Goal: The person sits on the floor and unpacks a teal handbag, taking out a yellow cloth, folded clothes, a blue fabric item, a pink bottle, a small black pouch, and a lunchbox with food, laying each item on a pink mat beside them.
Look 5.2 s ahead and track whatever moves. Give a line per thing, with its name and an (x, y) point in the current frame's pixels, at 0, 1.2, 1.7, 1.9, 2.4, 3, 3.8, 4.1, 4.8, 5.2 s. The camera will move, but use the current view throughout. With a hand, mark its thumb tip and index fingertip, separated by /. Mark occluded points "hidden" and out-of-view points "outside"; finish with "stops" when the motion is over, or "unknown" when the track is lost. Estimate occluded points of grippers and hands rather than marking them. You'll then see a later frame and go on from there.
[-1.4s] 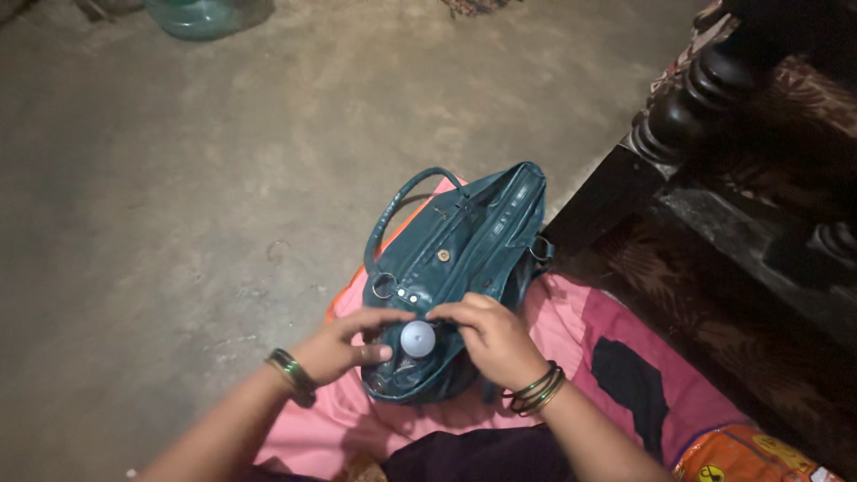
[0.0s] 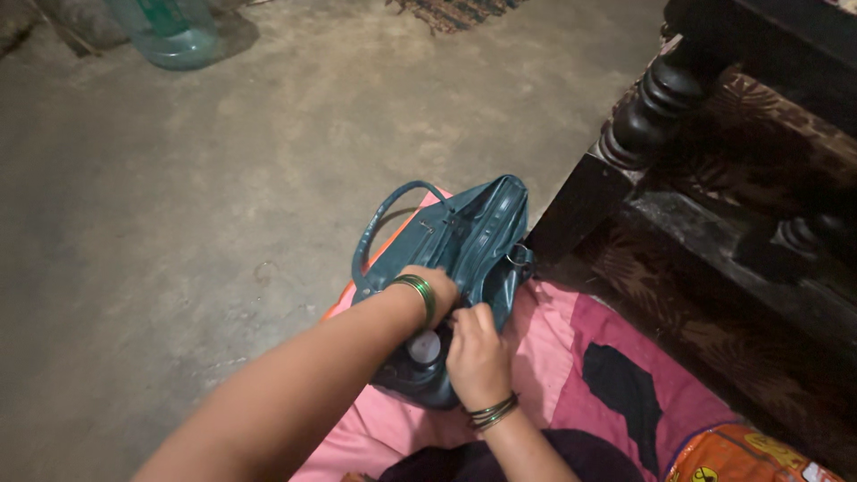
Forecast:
teal handbag: (455, 274) (438, 286) (445, 310) (428, 300) (433, 364) (384, 432) (324, 419) (429, 430) (380, 392) (355, 397)
left hand: (435, 321)/(451, 311) (422, 278)/(412, 270) (349, 259)/(361, 273) (321, 199)/(325, 213) (545, 257)/(524, 204) (481, 62)/(452, 21) (248, 53)/(192, 17) (299, 259)/(307, 270) (299, 114)/(313, 162) (206, 112)/(234, 168)
right hand: (458, 323)/(454, 319) (461, 347)/(470, 327) (504, 369)/(497, 369) (574, 336)/(573, 337) (516, 189)/(490, 181) (487, 213)/(545, 109) (487, 28)/(484, 84) (534, 29)/(540, 62) (571, 58)/(566, 107) (449, 253)/(501, 175)

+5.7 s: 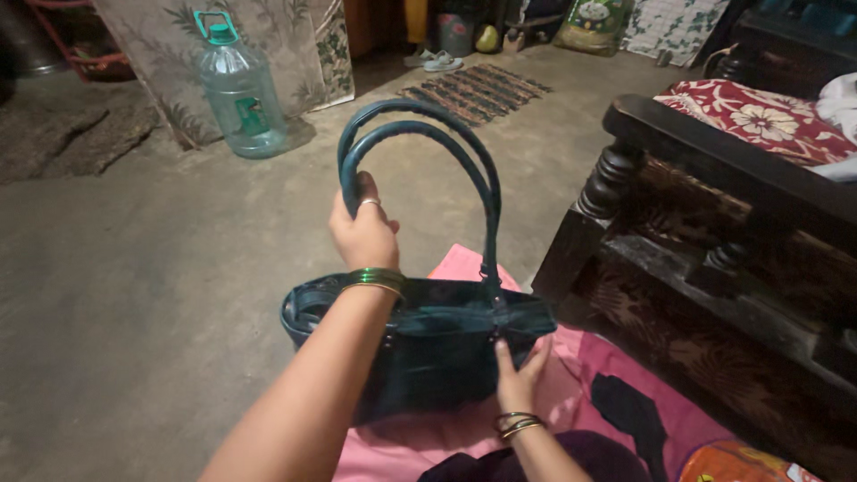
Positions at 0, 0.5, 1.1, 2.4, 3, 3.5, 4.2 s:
teal handbag: (426, 341) (454, 321) (470, 302) (451, 314) (441, 307) (441, 314) (446, 306)
left hand: (366, 176)/(377, 188) (392, 205)/(400, 217) (459, 233)/(455, 230) (292, 311)/(319, 303) (371, 280)/(370, 288) (413, 288)/(410, 282) (430, 365)/(390, 325)
right hand: (503, 343)/(548, 337) (518, 281)/(521, 282) (502, 278)/(504, 256) (619, 378)/(616, 374) (497, 317)/(506, 334) (479, 288)/(487, 276) (486, 295)/(496, 283)

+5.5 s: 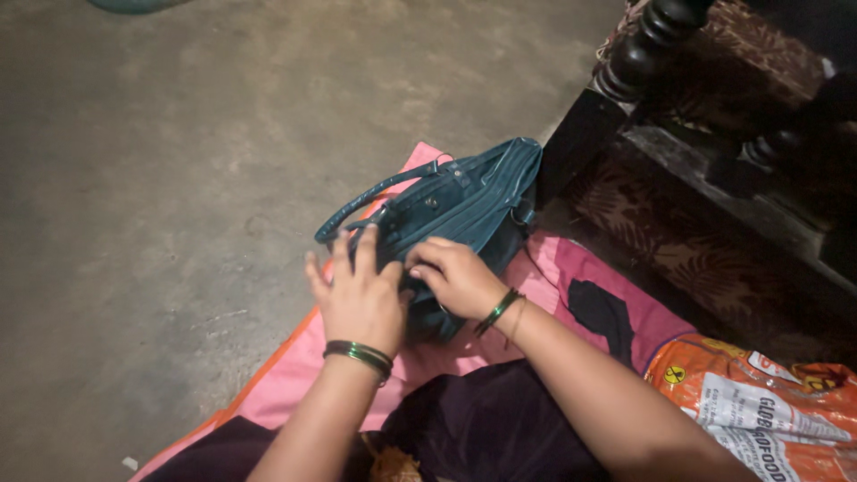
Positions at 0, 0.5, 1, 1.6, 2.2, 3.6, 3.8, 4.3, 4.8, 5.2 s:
teal handbag: (449, 225) (447, 236) (441, 227) (438, 224) (437, 225) (454, 244) (442, 234) (461, 233) (463, 245) (477, 230)
left hand: (402, 293)/(394, 269) (394, 275)/(393, 268) (390, 269)/(390, 260) (389, 265)/(388, 256) (377, 272)/(380, 264) (402, 295)/(393, 271) (403, 278)/(384, 259) (507, 152)/(504, 139) (521, 158)/(519, 149) (519, 156)/(516, 145)
right hand: (416, 272)/(413, 265) (488, 208)/(489, 208) (522, 164)/(521, 161) (532, 152)/(531, 148) (547, 136)/(545, 136) (503, 286)/(480, 272) (513, 201)/(509, 196) (517, 159)/(512, 143) (510, 183)/(504, 169) (457, 230)/(452, 207)

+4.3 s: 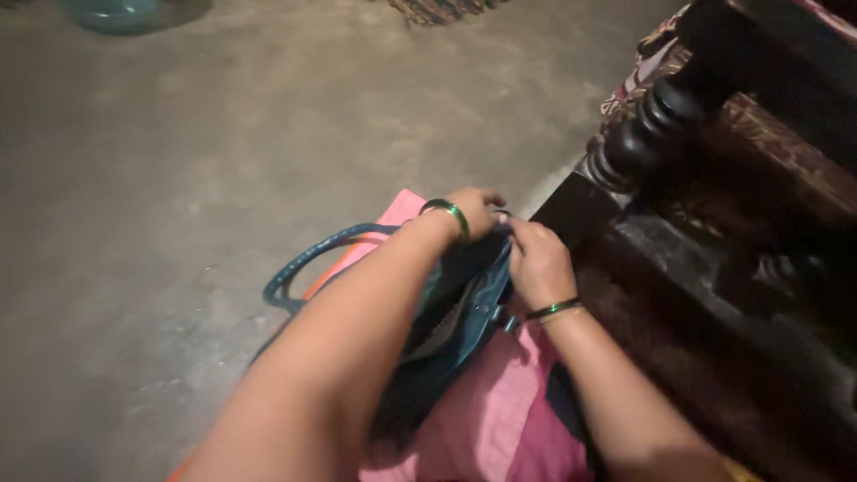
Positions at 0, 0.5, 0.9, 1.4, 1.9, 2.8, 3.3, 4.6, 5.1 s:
teal handbag: (442, 315) (443, 332) (459, 320) (457, 323) (387, 350) (391, 368) (380, 364) (388, 331) (388, 328)
left hand: (502, 220)/(501, 202) (519, 225)/(517, 212) (517, 222)/(514, 207) (516, 217)/(513, 199) (274, 350)/(273, 327) (235, 400)/(253, 363) (275, 427)/(265, 384) (280, 412)/(292, 372) (274, 415)/(290, 374)
right hand: (511, 239)/(507, 220) (500, 271)/(495, 255) (428, 340)/(423, 312) (410, 374)/(409, 346) (372, 367)/(373, 341) outside/(228, 461) (283, 416)/(276, 397) (495, 225)/(484, 214) (521, 189)/(515, 186)

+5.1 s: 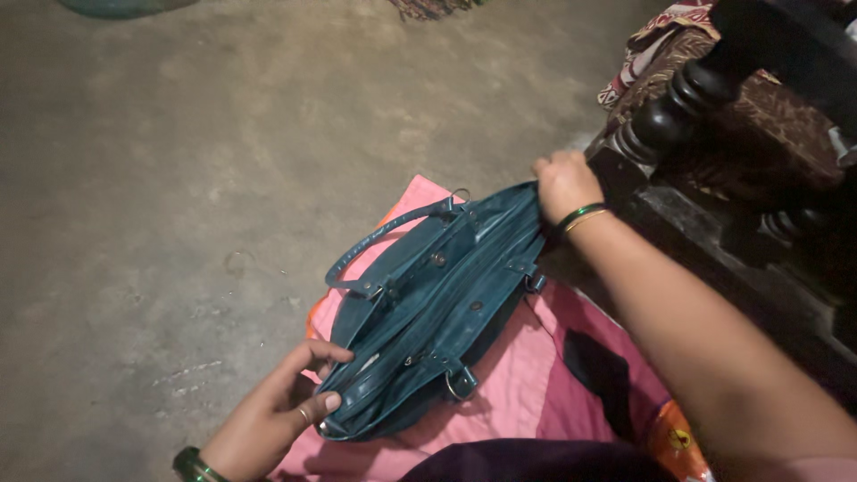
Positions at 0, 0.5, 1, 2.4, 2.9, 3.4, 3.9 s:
teal handbag: (431, 311) (437, 301) (455, 315) (418, 317) (420, 317) (422, 315) (412, 338)
folded yellow cloth: hidden hidden hidden (364, 300) (378, 298) (383, 299) (469, 237)
left hand: (336, 399)/(346, 359) (343, 387)/(344, 346) (339, 377)/(358, 337) (320, 318)/(301, 273) (318, 319)/(307, 276) (319, 318)/(308, 271) (341, 300)/(320, 268)
right hand: (544, 175)/(536, 173) (465, 352)/(421, 321) (486, 445)/(446, 416) (386, 295)/(370, 289) (401, 289)/(396, 278) (406, 299)/(396, 285) (468, 248)/(461, 213)

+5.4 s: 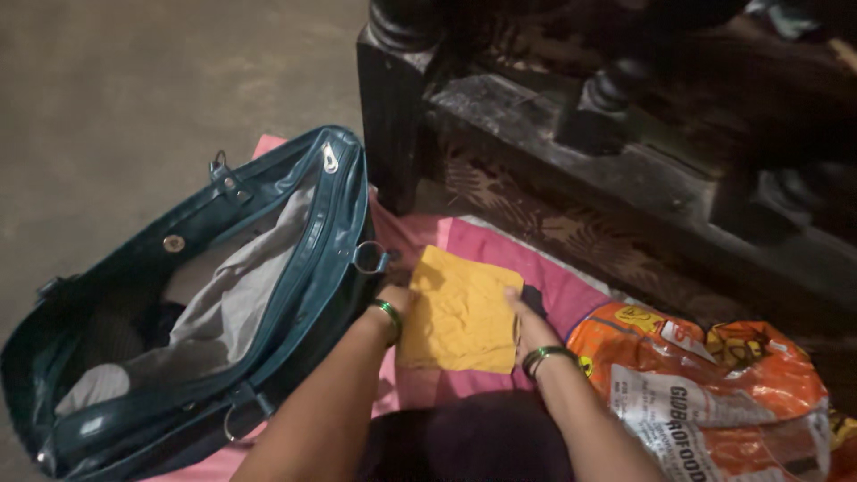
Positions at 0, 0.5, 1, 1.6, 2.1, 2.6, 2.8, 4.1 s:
teal handbag: (194, 308) (194, 308) (205, 303) outside outside outside (5, 359) outside
folded yellow cloth: (461, 312) (442, 299) (391, 345) stops
folded white printed shirt: (201, 274) (201, 274) (201, 274) (201, 274) (201, 274) (201, 274) (61, 315) (47, 208)
left hand: (421, 293)/(418, 298) (400, 318)/(393, 312) (79, 341)/(63, 313) outside outside outside outside outside
right hand: (507, 300)/(491, 300) (466, 310)/(482, 301) (323, 257)/(365, 239) (201, 297)/(211, 288) outside outside/(30, 355) outside outside

